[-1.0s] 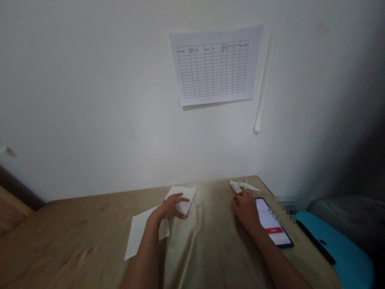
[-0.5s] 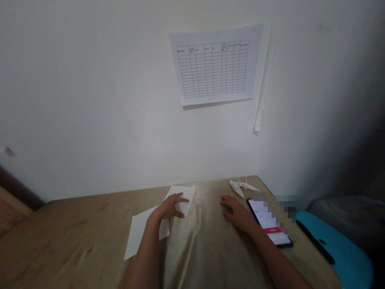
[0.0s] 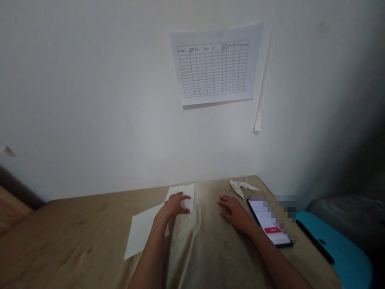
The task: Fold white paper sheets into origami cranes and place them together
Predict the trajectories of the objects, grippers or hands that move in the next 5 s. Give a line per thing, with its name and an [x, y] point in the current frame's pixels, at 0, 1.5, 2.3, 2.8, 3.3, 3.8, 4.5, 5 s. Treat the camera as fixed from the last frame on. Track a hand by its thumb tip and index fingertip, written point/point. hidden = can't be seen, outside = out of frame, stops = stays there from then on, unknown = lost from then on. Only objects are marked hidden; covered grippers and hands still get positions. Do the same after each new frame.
small white paper square: [182, 196] [184, 192] [196, 193] [214, 198] stops
small white paper sheets: hidden hidden [177, 199] [177, 199] [185, 198] [184, 198] [162, 200] [152, 210]
large lined paper sheets: [143, 230] [143, 230] [143, 230] [143, 230] [143, 230] [143, 230] [122, 241] [117, 247]
left hand: [189, 215]/[190, 199] [188, 204]/[189, 204] [200, 197]/[197, 198] [213, 211]/[212, 209] [175, 193]/[169, 193] [171, 192]/[171, 193] [145, 194]/[144, 198] [133, 208]/[130, 206]
right hand: [223, 213]/[218, 203] [223, 212]/[219, 203] [224, 206]/[220, 197] [222, 208]/[218, 204] [224, 208]/[222, 208] stops

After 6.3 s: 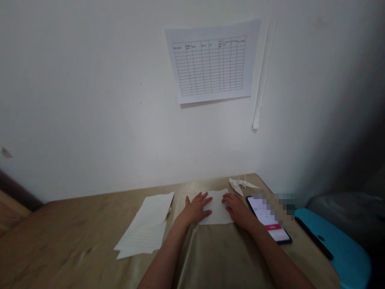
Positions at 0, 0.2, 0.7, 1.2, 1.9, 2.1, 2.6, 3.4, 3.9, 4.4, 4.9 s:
left hand: [210, 212]/[213, 199] [215, 210]/[214, 197] [217, 213]/[211, 196] [214, 218]/[214, 204] [209, 211]/[211, 212] [207, 207]/[205, 212] [205, 207]/[210, 199] [206, 208]/[208, 204] stops
right hand: [229, 208]/[222, 202] [226, 207]/[218, 199] [221, 208]/[222, 196] [223, 210]/[219, 203] [222, 207]/[222, 203] [227, 210]/[224, 202] [227, 204]/[225, 197] [225, 204]/[224, 205] [225, 203]/[224, 205] [226, 205]/[225, 205] [219, 208]/[220, 203]

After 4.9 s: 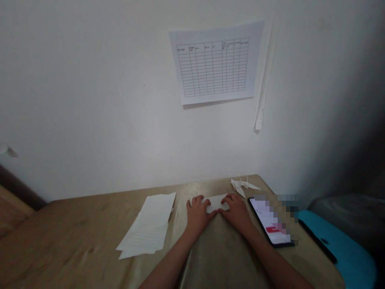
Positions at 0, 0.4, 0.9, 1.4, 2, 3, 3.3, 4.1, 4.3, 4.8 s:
left hand: [217, 211]/[210, 204] [212, 213]/[209, 203] [202, 215]/[206, 204] [202, 215]/[205, 205] [214, 212]/[204, 200] [200, 216]/[201, 200] [200, 217]/[202, 204] [216, 212]/[202, 199] [214, 213]/[202, 198] [207, 215]/[201, 199]
right hand: [221, 209]/[222, 204] [226, 208]/[223, 204] [237, 208]/[226, 203] [232, 207]/[227, 203] [222, 211]/[226, 200] [235, 209]/[226, 199] [239, 208]/[227, 201] [222, 210]/[227, 202] [224, 210]/[226, 201] [231, 210]/[227, 200]

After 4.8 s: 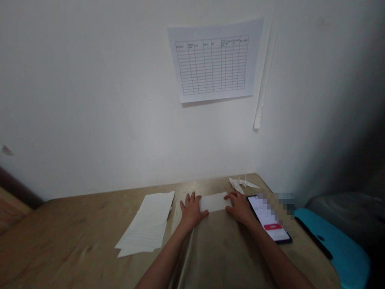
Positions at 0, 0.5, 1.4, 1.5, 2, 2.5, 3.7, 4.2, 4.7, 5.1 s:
left hand: [205, 213]/[200, 198] [198, 215]/[199, 198] [202, 212]/[198, 196] [202, 213]/[198, 197] [203, 213]/[208, 202] [203, 218]/[206, 203] [209, 228]/[210, 209] [208, 228]/[210, 211] [206, 210]/[207, 209] [205, 209]/[205, 199]
right hand: [229, 208]/[225, 198] [235, 207]/[226, 198] [232, 208]/[226, 199] [232, 208]/[227, 198] [233, 207]/[223, 189] [227, 203]/[224, 205] [226, 211]/[216, 206] [223, 216]/[217, 206] [222, 215]/[219, 209] [225, 204]/[224, 201]

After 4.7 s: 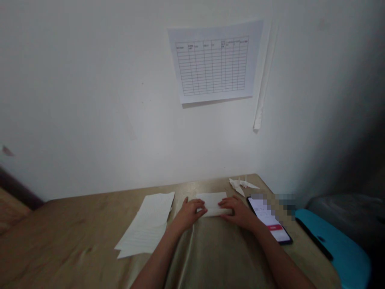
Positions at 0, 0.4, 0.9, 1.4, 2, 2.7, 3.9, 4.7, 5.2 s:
left hand: [206, 211]/[207, 210] [206, 210]/[205, 200] [208, 220]/[211, 212] [207, 218]/[210, 209] [207, 216]/[209, 208] [207, 217]/[209, 208] [207, 217]/[209, 207] [211, 213]/[210, 208] [213, 218]/[209, 207]
right hand: [222, 216]/[220, 210] [225, 205]/[224, 202] [225, 207]/[223, 209] [224, 209]/[222, 206] [230, 208]/[226, 208] [230, 206]/[229, 207] [230, 206]/[230, 210] [221, 214]/[218, 208] [218, 216]/[218, 207]

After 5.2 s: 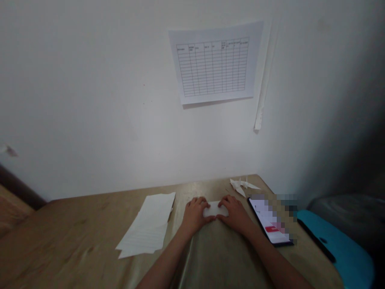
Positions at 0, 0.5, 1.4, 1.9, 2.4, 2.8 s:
left hand: [214, 219]/[210, 208] [204, 221]/[206, 208] [201, 223]/[203, 207] [200, 223]/[203, 207] [212, 220]/[205, 205] [215, 218]/[206, 203]
right hand: [219, 217]/[219, 207] [220, 217]/[219, 207] [233, 217]/[222, 207] [239, 217]/[223, 207] [224, 217]/[223, 208] [220, 217]/[222, 204]

